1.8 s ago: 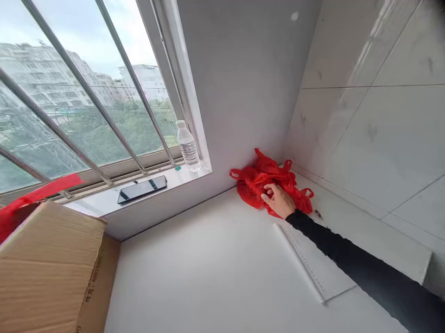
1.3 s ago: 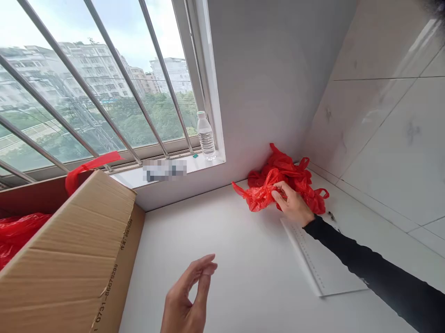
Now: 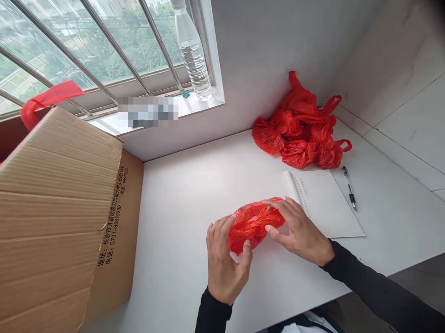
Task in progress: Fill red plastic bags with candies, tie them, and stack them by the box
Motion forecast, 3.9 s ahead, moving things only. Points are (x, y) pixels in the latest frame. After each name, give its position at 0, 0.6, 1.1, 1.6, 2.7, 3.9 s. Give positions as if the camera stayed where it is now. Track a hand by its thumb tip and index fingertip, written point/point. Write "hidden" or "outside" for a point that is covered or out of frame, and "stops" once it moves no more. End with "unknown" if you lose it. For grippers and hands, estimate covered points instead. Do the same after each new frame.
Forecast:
red plastic bag of candies: (253, 226) (255, 225) (248, 232) (248, 239) (248, 243) (259, 255)
left hand: (240, 237)/(236, 222) (231, 234)/(226, 227) (219, 248)/(221, 238) (217, 240)/(220, 250) (211, 250)/(225, 249) (220, 270)/(233, 284)
right hand: (271, 224)/(266, 210) (289, 227)/(293, 208) (256, 241)/(267, 256) (263, 239)/(252, 240) unknown

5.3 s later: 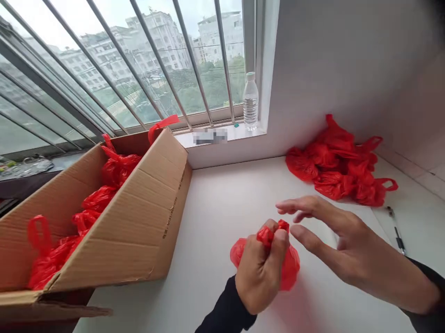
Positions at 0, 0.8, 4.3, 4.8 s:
red plastic bag of candies: (370, 191) (370, 191) (379, 181) (300, 253)
right hand: (293, 241)/(278, 219) (287, 252)/(264, 222) (396, 177)/(382, 173) (317, 257)/(300, 229)

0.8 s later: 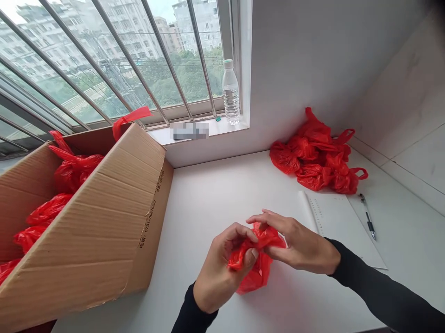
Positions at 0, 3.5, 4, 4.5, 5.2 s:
red plastic bag of candies: (345, 180) (352, 173) (284, 249) (275, 234) (276, 233)
right hand: (270, 252)/(246, 224) (366, 168)/(354, 165) (299, 252)/(282, 225) (306, 230)/(304, 231) (295, 226)/(291, 217)

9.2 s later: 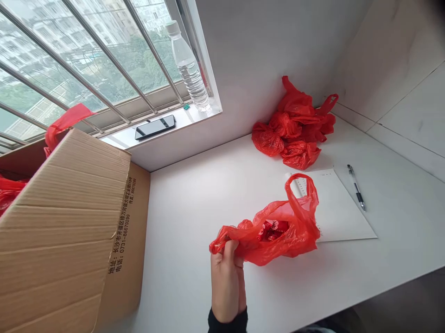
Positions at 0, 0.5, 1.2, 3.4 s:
red plastic bag of candies: (277, 234) (273, 238) (266, 245) (267, 246)
left hand: (240, 237)/(242, 245) (244, 230)/(245, 237) (239, 229)/(244, 224) (234, 237)/(240, 230)

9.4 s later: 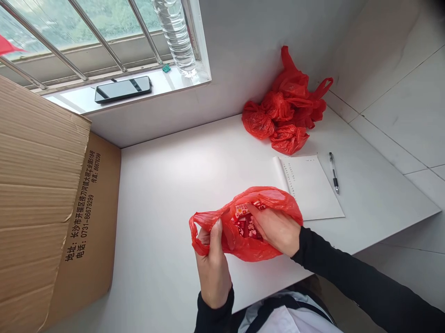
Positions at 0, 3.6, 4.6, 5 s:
red plastic bag of candies: (250, 225) (311, 287) (247, 239) (232, 237)
right hand: (256, 218)/(248, 215) (402, 222)/(371, 239) (238, 249)/(228, 248) (239, 233)/(224, 235)

